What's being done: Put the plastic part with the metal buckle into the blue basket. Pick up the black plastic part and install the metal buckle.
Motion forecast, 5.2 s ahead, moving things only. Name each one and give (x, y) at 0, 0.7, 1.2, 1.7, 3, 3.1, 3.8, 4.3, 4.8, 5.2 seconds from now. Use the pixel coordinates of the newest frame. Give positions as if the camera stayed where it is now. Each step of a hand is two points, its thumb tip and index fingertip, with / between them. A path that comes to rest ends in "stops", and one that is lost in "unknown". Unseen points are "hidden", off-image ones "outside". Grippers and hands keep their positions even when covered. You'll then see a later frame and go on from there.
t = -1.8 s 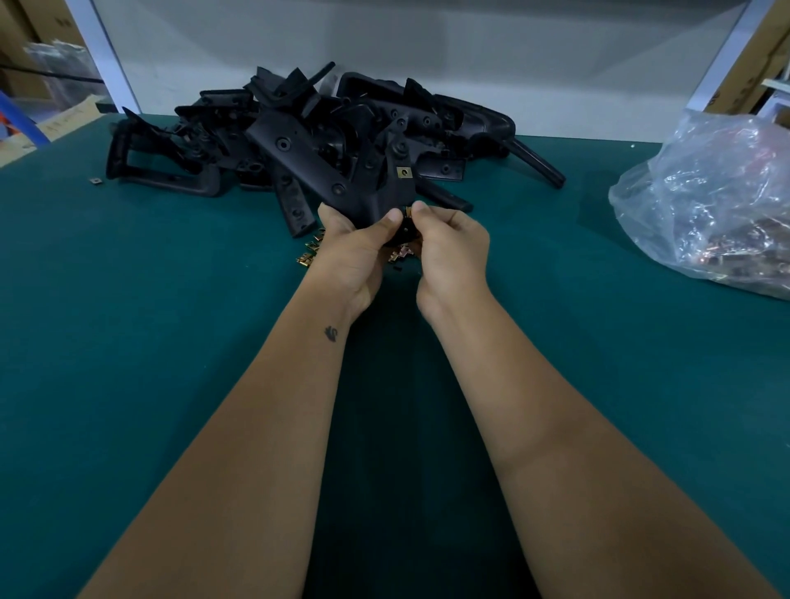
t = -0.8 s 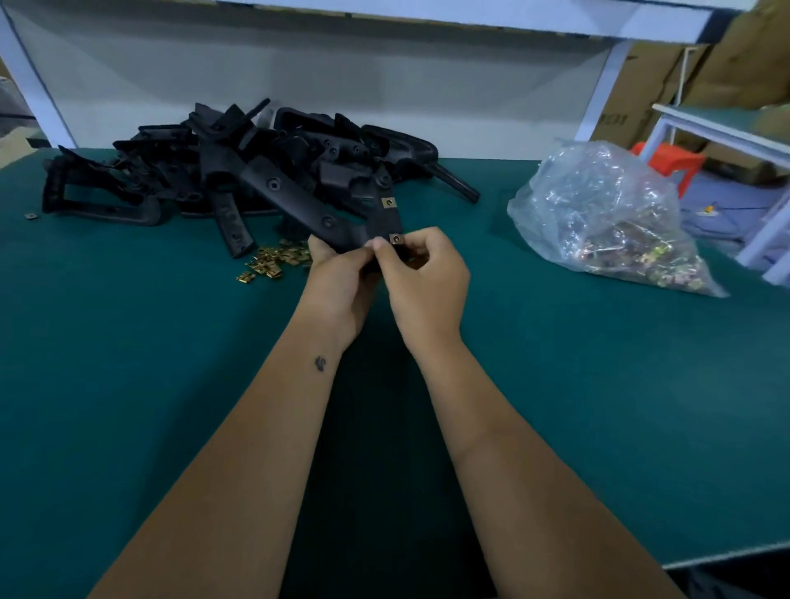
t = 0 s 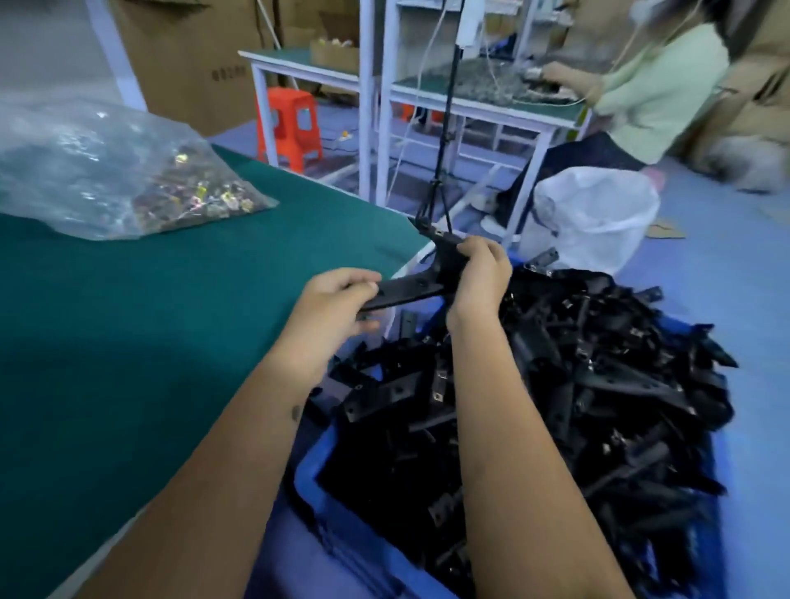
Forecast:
left hand: (368, 286)/(382, 282) (386, 269)/(406, 259) outside outside outside outside outside outside outside outside
right hand: (461, 248)/(463, 247) (532, 277)/(557, 267) outside outside outside outside outside outside outside outside

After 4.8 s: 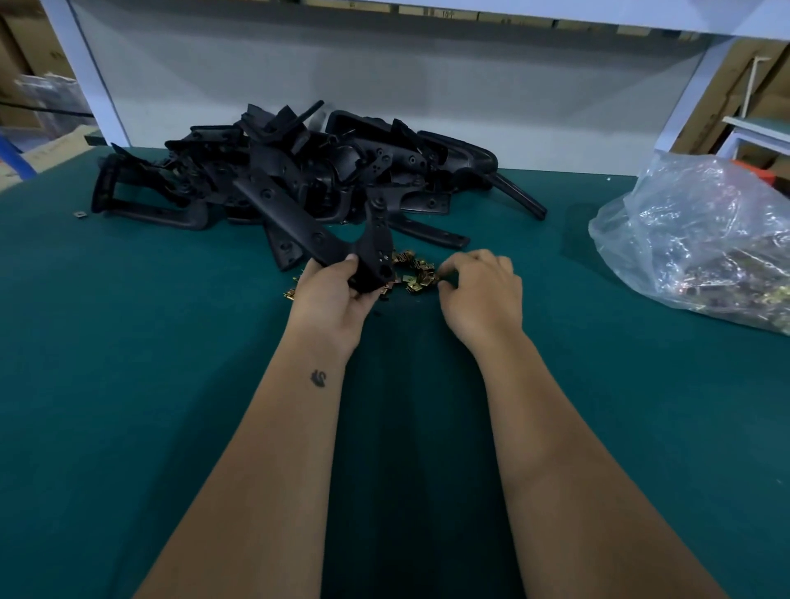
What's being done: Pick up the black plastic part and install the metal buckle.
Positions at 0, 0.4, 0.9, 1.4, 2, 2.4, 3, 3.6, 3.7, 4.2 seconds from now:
black plastic bracket: (327, 243) (330, 245) (352, 243) (356, 243) (369, 241) (321, 237) (264, 244) (291, 242) (307, 240) (334, 239)
small brass metal buckle: hidden hidden (423, 233) (422, 237) (424, 236) (373, 207) (309, 205) (336, 205) (354, 208) (385, 213)
small brass metal buckle: hidden hidden hidden hidden hidden hidden hidden (391, 263) (401, 252) (407, 249)
left hand: (357, 259)/(354, 245) (359, 260)/(357, 246) (402, 258)/(393, 242) (403, 263)/(399, 243) (420, 265)/(402, 244) (370, 235)/(361, 232) (319, 229)/(305, 242) (340, 232)/(338, 239) (352, 236)/(352, 240) (375, 256)/(382, 244)
right hand: (446, 275)/(439, 266) (444, 271)/(440, 269) (429, 247)/(427, 230) (418, 243)/(429, 233) (421, 240)/(431, 233) (431, 241)/(426, 231) (364, 296)/(357, 276) (393, 266)/(385, 253) (400, 257)/(394, 238) (406, 248)/(409, 238)

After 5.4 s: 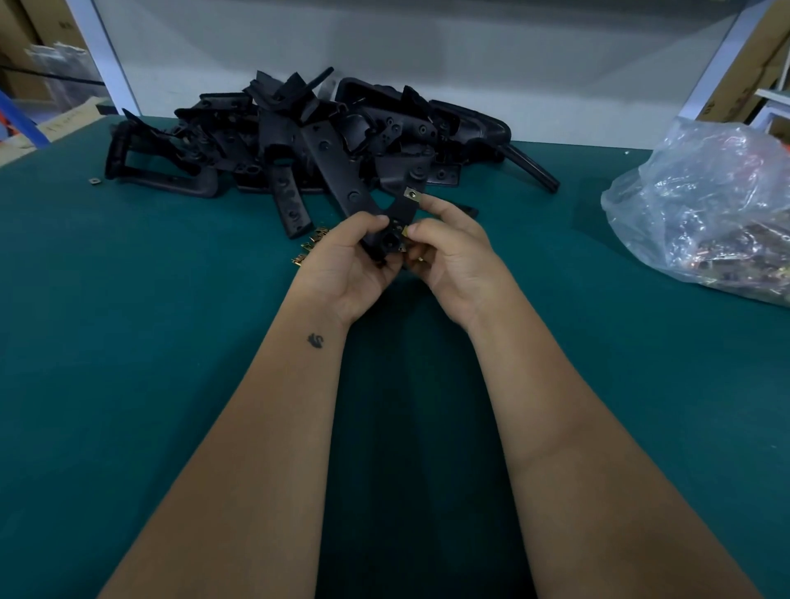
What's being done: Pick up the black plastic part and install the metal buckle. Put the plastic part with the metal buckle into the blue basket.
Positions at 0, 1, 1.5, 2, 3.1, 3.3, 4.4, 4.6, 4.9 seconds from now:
black plastic bracket: (362, 207) (367, 200) (349, 202) (345, 206) (344, 214) (376, 217) hidden hidden hidden
small brass metal buckle: (411, 194) (425, 181) (397, 164) (393, 169) (395, 174) (426, 183) hidden hidden hidden
small brass metal buckle: (404, 231) (423, 217) (412, 202) (411, 208) (416, 212) (443, 222) hidden hidden hidden
left hand: (389, 220)/(396, 207) (413, 221)/(398, 203) (395, 227)/(395, 200) (393, 232)/(390, 201) (370, 207)/(395, 216) (365, 201)/(361, 199) outside outside outside
right hand: (404, 230)/(402, 197) (416, 222)/(424, 187) (395, 209)/(399, 223) (392, 210)/(408, 222) (390, 211)/(403, 214) (417, 219)/(427, 224) unknown

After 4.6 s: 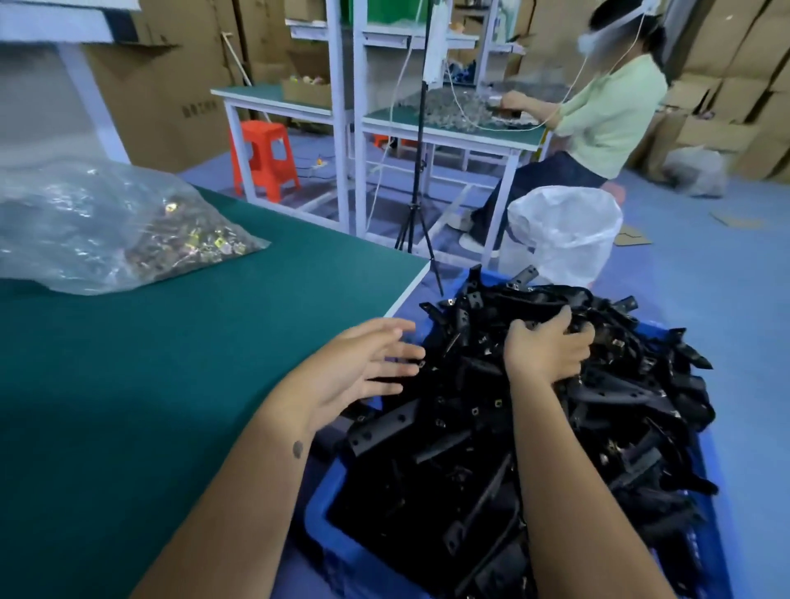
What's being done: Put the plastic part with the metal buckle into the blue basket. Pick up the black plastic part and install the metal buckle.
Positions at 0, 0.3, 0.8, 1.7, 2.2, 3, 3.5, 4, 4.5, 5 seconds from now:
left hand: (397, 328)/(416, 328) (189, 325)/(205, 310) outside outside outside outside outside outside outside outside
right hand: (521, 323)/(566, 313) (255, 271)/(281, 231) outside outside outside outside outside outside outside outside

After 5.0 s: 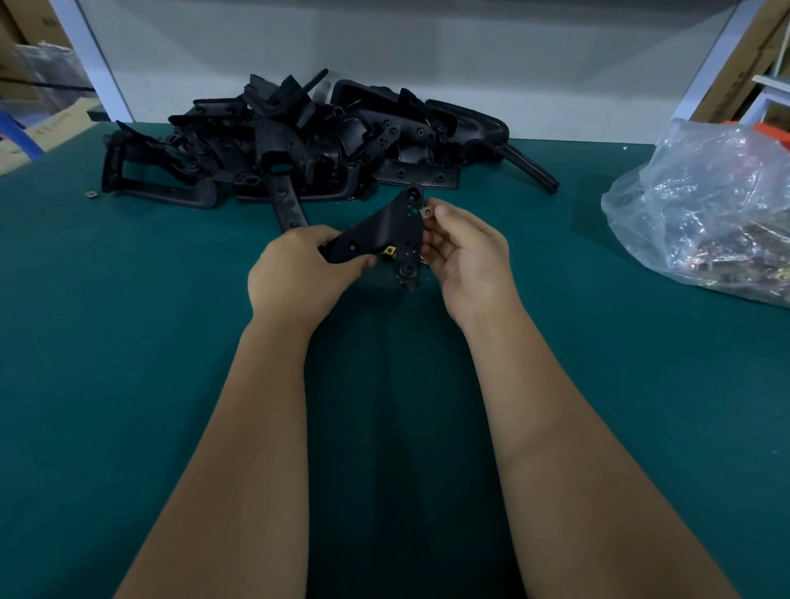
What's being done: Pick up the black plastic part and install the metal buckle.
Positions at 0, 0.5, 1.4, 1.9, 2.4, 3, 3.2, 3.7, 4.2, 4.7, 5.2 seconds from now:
black plastic bracket: (386, 228) (386, 230) (287, 166) (293, 171) (290, 172) (321, 182) (359, 200) (371, 208) stops
small brass metal buckle: (427, 212) (417, 210) (280, 127) (289, 132) (284, 130) (332, 146) (377, 168) (392, 186) stops
left hand: (370, 252)/(351, 250) (370, 253)/(350, 252) (300, 202)/(288, 252) (302, 202)/(276, 252) (302, 201)/(282, 249) (325, 211)/(306, 250) (352, 225)/(333, 244) (355, 234)/(333, 251) stops
right hand: (431, 216)/(423, 207) (416, 211)/(430, 221) (392, 215)/(390, 202) (355, 269)/(348, 266) (349, 270)/(351, 255) (363, 267)/(368, 264) (403, 221)/(398, 222) (417, 223)/(423, 211) (408, 224)/(410, 217) (382, 222)/(417, 209) (387, 221)/(415, 214)

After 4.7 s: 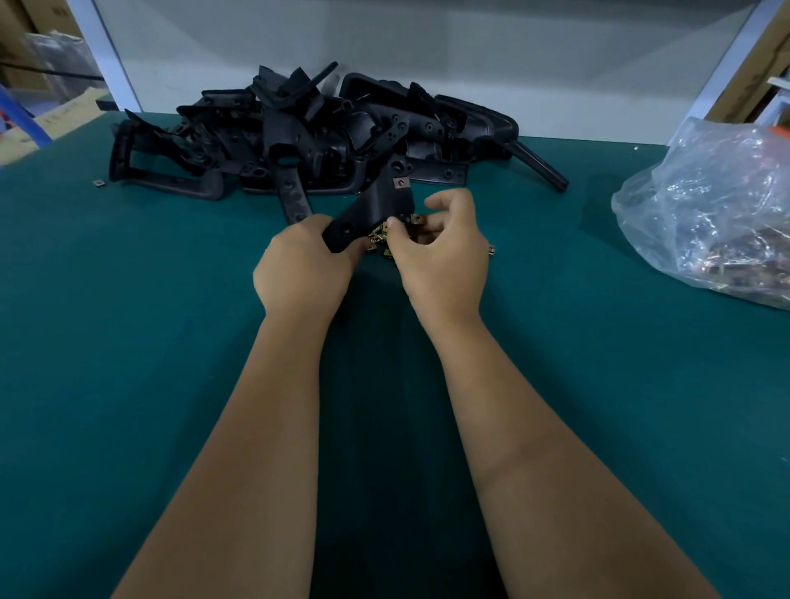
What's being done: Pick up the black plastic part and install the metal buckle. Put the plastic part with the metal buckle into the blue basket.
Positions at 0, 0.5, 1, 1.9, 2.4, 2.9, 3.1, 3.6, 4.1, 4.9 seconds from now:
black plastic bracket: (380, 205) (380, 205) (381, 205) (379, 195) (397, 209) (486, 190) (682, 234) outside hidden hidden
small brass metal buckle: (401, 183) (404, 181) (405, 184) (405, 172) (429, 195) (511, 162) (739, 226) hidden hidden hidden
small brass metal buckle: (416, 220) (410, 218) (410, 220) (412, 211) (465, 207) (524, 203) (725, 274) hidden hidden hidden
left hand: (365, 231)/(342, 238) (365, 230)/(341, 239) (365, 231)/(342, 241) (365, 224)/(349, 232) (382, 237)/(363, 235) (456, 238)/(459, 254) (640, 286)/(677, 284) outside outside (407, 274)/(441, 268)
right hand: (389, 216)/(425, 204) (394, 215)/(423, 208) (395, 216)/(429, 186) (400, 213)/(410, 229) (409, 212)/(419, 214) (468, 234)/(467, 237) (617, 268)/(605, 266) outside outside (428, 255)/(434, 237)

